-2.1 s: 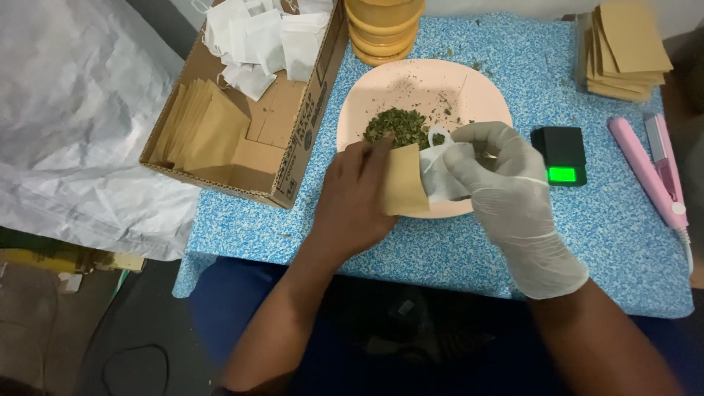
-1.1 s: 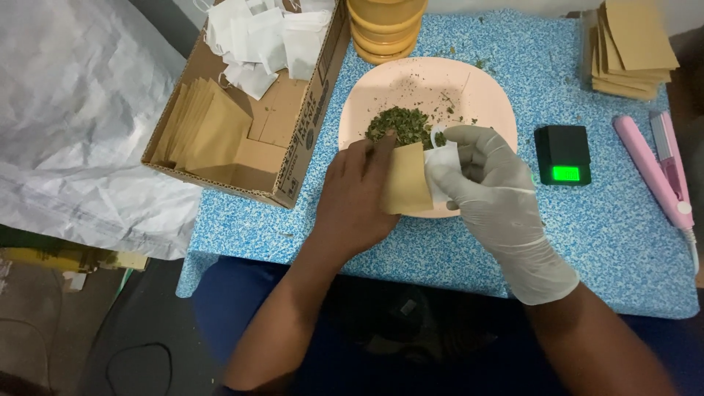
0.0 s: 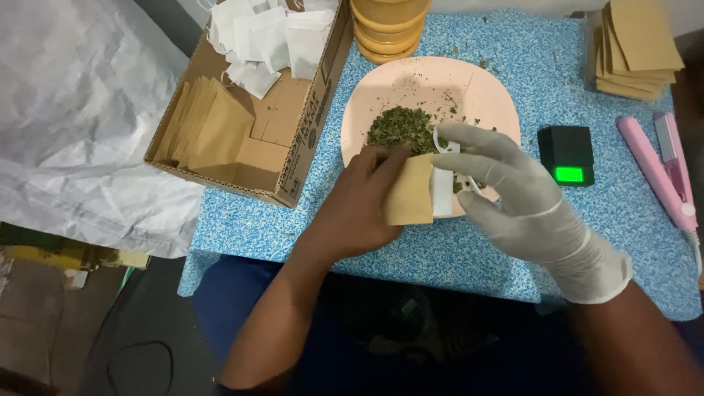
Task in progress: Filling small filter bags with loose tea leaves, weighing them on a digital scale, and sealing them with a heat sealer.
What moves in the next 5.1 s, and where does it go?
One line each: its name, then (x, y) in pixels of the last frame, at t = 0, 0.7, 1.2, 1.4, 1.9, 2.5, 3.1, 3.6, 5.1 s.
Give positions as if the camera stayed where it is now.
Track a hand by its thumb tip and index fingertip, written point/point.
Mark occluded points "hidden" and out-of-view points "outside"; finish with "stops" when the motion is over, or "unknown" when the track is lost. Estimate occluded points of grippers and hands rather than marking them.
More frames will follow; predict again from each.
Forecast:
brown paper pouch: (408, 191) (410, 211) (414, 225) (423, 233) (446, 238) (445, 237) (447, 242) (441, 238) (443, 235)
white filter tea bag: (441, 191) (443, 215) (443, 235) (443, 247) hidden hidden hidden hidden hidden
left hand: (403, 222)/(409, 146) (402, 236)/(434, 173) (402, 245)/(455, 188) (411, 252)/(470, 200) (424, 257)/(491, 205) (418, 252)/(482, 210) (425, 256)/(487, 210) (417, 254)/(478, 206) (427, 247)/(481, 208)
right hand: (464, 188)/(438, 160) (447, 209)/(440, 207) (432, 235)/(436, 220) (436, 246)/(451, 236) (463, 229)/(441, 212) (457, 263)/(462, 237) (453, 261)/(463, 245) (449, 251)/(475, 241) (450, 245)/(461, 234)

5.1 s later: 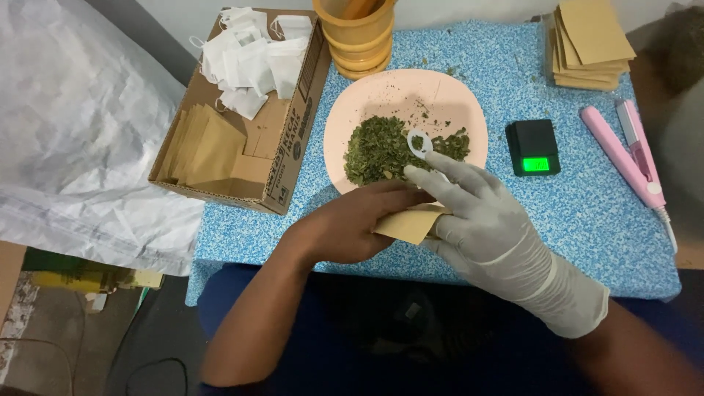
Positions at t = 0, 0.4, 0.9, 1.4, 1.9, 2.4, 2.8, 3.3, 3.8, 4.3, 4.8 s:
brown paper pouch: (408, 224) (406, 222) (405, 223) (407, 227) (406, 227) (402, 225) (398, 221) (395, 216) (394, 195) (387, 180) (386, 178)
left hand: (395, 236)/(440, 198) (395, 235)/(436, 195) (390, 232)/(437, 195) (399, 239)/(439, 198) (401, 234)/(439, 201) (398, 233)/(437, 198) (394, 229)/(432, 193) (390, 226)/(425, 187) (395, 203)/(421, 175) (384, 185)/(390, 170) (384, 176)/(386, 164)
right hand: (415, 233)/(423, 222) (412, 230)/(412, 213) (412, 235)/(422, 229) (410, 230)/(401, 221) (411, 237)/(409, 226) (410, 231)/(404, 223) (404, 231)/(411, 215) (407, 230)/(409, 214) (422, 193)/(417, 168) (420, 171)/(420, 142) (596, 121)/(598, 103)

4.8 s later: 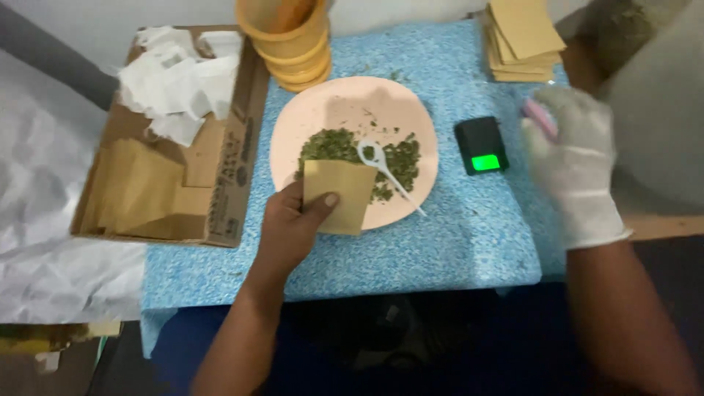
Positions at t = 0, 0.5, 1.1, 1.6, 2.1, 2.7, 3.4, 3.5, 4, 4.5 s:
brown paper pouch: (337, 196) (369, 170) (440, 162) (458, 177) (453, 177) (454, 177) (437, 172) stops
pink heat sealer: (556, 132) (574, 140) (546, 157) (511, 165) (505, 168) (504, 168) (509, 164) stops
left hand: (334, 195)/(335, 180) (367, 172)/(365, 155) (433, 165)/(429, 150) (439, 184)/(439, 166) (436, 186)/(441, 168) (441, 187)/(444, 168) (425, 174)/(426, 158) stops
right hand: (534, 115)/(533, 97) (551, 150)/(568, 127) (522, 194)/(536, 133) (490, 201)/(502, 155) (486, 199)/(497, 159) (486, 192)/(495, 160) (495, 180)/(505, 157) stops

